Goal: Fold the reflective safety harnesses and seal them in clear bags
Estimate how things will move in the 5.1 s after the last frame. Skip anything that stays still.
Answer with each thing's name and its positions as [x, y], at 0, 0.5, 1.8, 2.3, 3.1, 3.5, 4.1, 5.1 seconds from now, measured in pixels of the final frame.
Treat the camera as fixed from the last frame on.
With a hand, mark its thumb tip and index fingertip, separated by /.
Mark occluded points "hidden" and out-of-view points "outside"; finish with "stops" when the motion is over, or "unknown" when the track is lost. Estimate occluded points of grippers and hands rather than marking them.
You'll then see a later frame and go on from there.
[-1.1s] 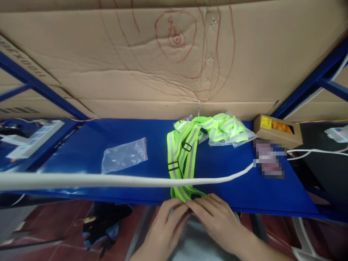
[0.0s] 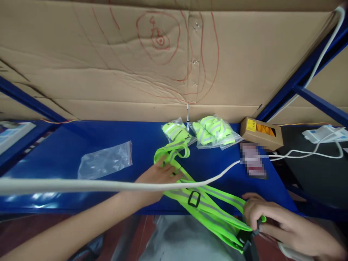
neon green reflective harness: [198, 197] [175, 173] [174, 170] [180, 169] [184, 167] [186, 168] [185, 165] [181, 166]
left hand: [165, 179]/[180, 174] [151, 154]/[160, 142] [189, 192]/[195, 173] [185, 185]/[201, 180] [194, 183]/[202, 173] [193, 179]/[205, 174] [193, 175]/[202, 167] [194, 179]/[202, 167]
right hand: [256, 226]/[255, 230] [221, 186]/[208, 187] [225, 210]/[217, 205] [229, 216]/[220, 210] [230, 214]/[218, 212] [223, 217]/[223, 218] [210, 211]/[209, 208] [198, 212]/[202, 199]

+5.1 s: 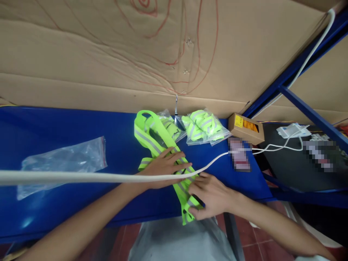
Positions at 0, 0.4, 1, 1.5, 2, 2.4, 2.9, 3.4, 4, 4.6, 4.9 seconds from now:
neon green reflective harness: [170, 164] [172, 162] [176, 168] [174, 169] [173, 174] [167, 167] [170, 170] [167, 168] [171, 175] [169, 174] [167, 175]
left hand: [183, 178]/[192, 165] [183, 176]/[191, 164] [182, 175]/[190, 165] [178, 175]/[188, 165] [174, 167]/[182, 163] [174, 169]/[184, 162] [175, 173]/[186, 165] [177, 174]/[189, 166] [180, 180]/[192, 169] [178, 177]/[188, 164] [169, 175]/[182, 166]
right hand: [189, 211]/[192, 197] [214, 187]/[207, 173] [239, 184]/[238, 167] [207, 221]/[198, 203] [207, 226]/[195, 222] [183, 198]/[183, 194] [189, 215]/[183, 210] [178, 196]/[175, 186] [179, 224]/[181, 204] [175, 213]/[169, 188] [174, 215]/[170, 191]

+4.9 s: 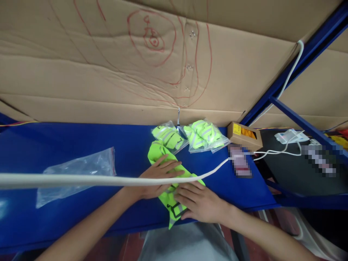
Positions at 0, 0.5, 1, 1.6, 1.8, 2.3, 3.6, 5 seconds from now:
neon green reflective harness: [172, 183] [171, 183] [183, 198] [176, 202] [170, 201] [171, 193] [183, 189] [188, 168]
clear plastic zip bag: [78, 175] [78, 175] [78, 175] [78, 175] [78, 175] [78, 175] [78, 175] [105, 164]
left hand: [174, 183]/[186, 173] [176, 183]/[186, 171] [180, 184]/[183, 178] [178, 181]/[187, 171] [173, 176]/[181, 170] [172, 174]/[178, 169] [187, 199]/[183, 170] [134, 164]/[131, 165]
right hand: [179, 222]/[174, 198] [167, 196]/[172, 187] [188, 246]/[178, 202] [173, 237]/[178, 199] [160, 219]/[172, 197] [172, 215]/[170, 193] [181, 197]/[178, 175] [190, 169]/[185, 163]

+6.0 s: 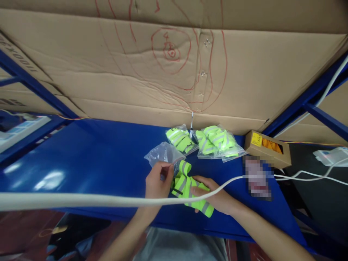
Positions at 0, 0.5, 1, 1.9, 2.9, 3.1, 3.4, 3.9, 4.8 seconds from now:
neon green reflective harness: [190, 191] [195, 185] [197, 175] [197, 169] [191, 164] [192, 165] [189, 166] [186, 168] [194, 199]
clear plastic zip bag: [164, 157] [159, 154] [168, 149] [187, 158] [192, 164] [193, 165] [191, 166] [187, 168] [195, 196]
left hand: [173, 167]/[172, 169] [179, 177]/[183, 177] [179, 184]/[180, 180] [205, 173]/[201, 162] [205, 175]/[203, 165] [209, 177]/[209, 167] [196, 210]/[197, 206] [196, 185]/[206, 162] [203, 169]/[201, 169]
right hand: [190, 188]/[185, 186] [194, 184]/[193, 164] [203, 174]/[197, 165] [214, 165]/[209, 161] [205, 171]/[201, 166] [206, 170]/[203, 165] [205, 168]/[202, 166] [202, 168]/[204, 173] [205, 171]/[202, 171]

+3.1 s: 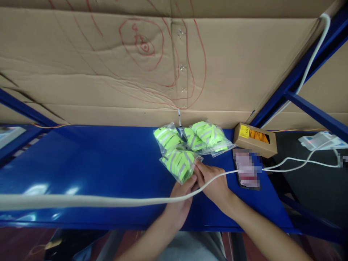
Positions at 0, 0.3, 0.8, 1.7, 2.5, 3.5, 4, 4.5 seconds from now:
neon green reflective harness: [180, 164] [178, 165] [175, 167] [182, 198] [176, 196] [176, 206] [179, 204] [184, 200]
clear plastic zip bag: [180, 164] [178, 165] [175, 167] [182, 196] [177, 194] [176, 203] [179, 202] [185, 198]
left hand: [197, 175]/[197, 164] [186, 208]/[188, 204] [187, 183]/[195, 159] [189, 167]/[188, 167] [184, 165]/[186, 164] [187, 168]/[179, 177] [188, 171]/[189, 171] [185, 170]/[187, 171]
right hand: [195, 167]/[193, 162] [194, 166]/[191, 163] [192, 166]/[195, 170] [193, 168]/[191, 169] [196, 167]/[197, 169] [193, 171]/[197, 174] [195, 172]/[198, 172] [200, 168]/[205, 171]

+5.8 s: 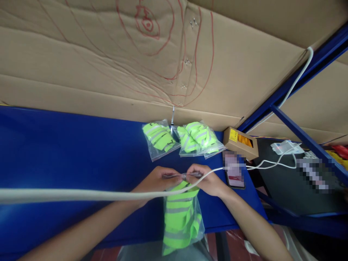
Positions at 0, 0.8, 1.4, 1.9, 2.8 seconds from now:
neon green reflective harness: [182, 216] [187, 206] [181, 216] [177, 223] [174, 202]
clear plastic zip bag: [183, 214] [187, 204] [181, 214] [178, 220] [174, 200]
left hand: [185, 178]/[184, 182] [180, 171]/[183, 173] [184, 176]/[182, 180] [186, 181]/[182, 185] [178, 167]/[176, 171]
right hand: [185, 180]/[188, 180] [191, 173]/[194, 174] [186, 184]/[189, 183] [182, 186]/[186, 185] [190, 169]/[190, 172]

